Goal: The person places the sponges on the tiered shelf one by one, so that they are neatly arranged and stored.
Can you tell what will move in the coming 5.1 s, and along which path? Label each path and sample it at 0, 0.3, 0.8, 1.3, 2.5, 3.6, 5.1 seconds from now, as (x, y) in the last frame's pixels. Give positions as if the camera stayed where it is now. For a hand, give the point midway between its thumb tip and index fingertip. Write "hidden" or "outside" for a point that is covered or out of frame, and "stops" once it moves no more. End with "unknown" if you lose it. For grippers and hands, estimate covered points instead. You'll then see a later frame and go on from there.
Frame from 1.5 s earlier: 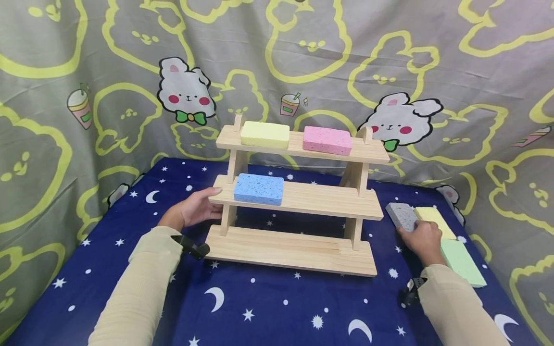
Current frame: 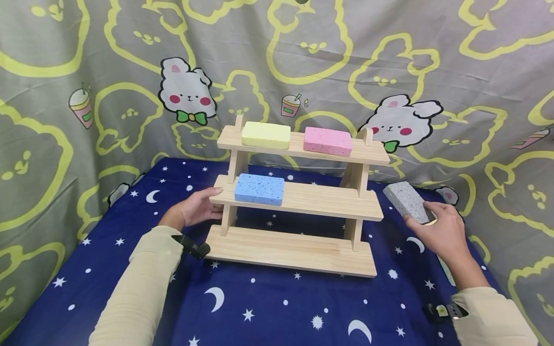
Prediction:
gray speckled sponge: (407, 202) (402, 199) (384, 197) (357, 198) (329, 198) (325, 196) (325, 195)
right hand: (421, 212) (419, 209) (399, 206) (370, 206) (339, 202) (335, 200) (410, 218)

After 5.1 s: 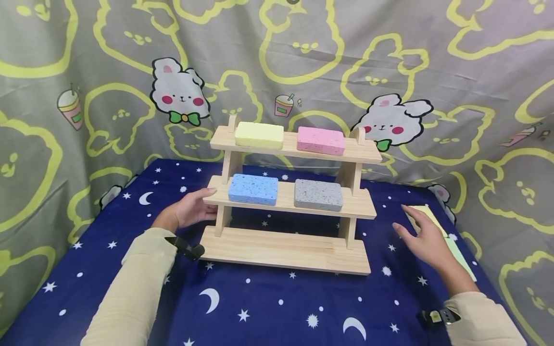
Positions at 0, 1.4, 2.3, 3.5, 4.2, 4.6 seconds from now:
green sponge: (460, 258) (444, 257) (439, 253) (402, 239) (384, 243) (375, 245)
right hand: (402, 215) (457, 256) (451, 255) (410, 241) (390, 244) (379, 247)

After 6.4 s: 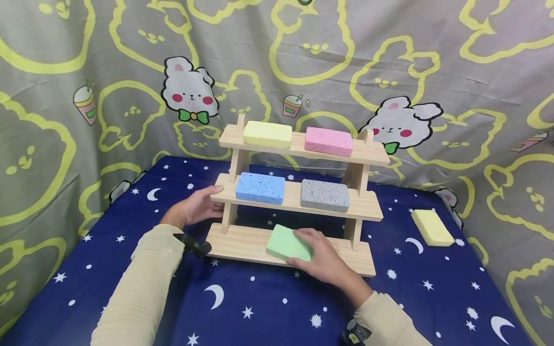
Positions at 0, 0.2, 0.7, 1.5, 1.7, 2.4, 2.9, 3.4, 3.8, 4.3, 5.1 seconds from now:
green sponge: (289, 245) (282, 244) (264, 241) (253, 240) stops
right hand: (290, 247) (282, 246) (264, 243) (252, 242) (251, 242) (267, 242) (298, 242) (340, 239) (377, 231) (411, 229) (442, 240)

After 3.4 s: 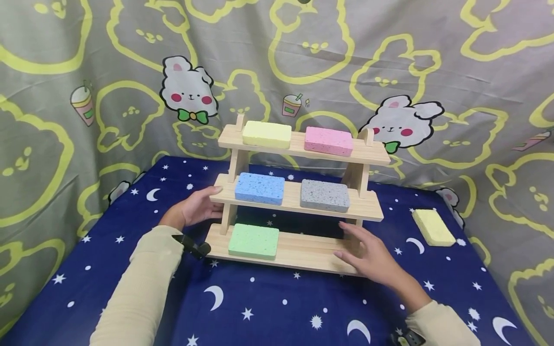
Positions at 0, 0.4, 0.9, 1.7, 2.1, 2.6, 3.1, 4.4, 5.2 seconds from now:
yellow sponge: (434, 227) (434, 227) (434, 227) (434, 228) (433, 227) (435, 227) (435, 231) (406, 234) (395, 247)
right hand: (340, 239) (378, 231) (412, 229) (443, 240) (443, 240) (444, 240) (448, 244) (424, 246) (414, 260)

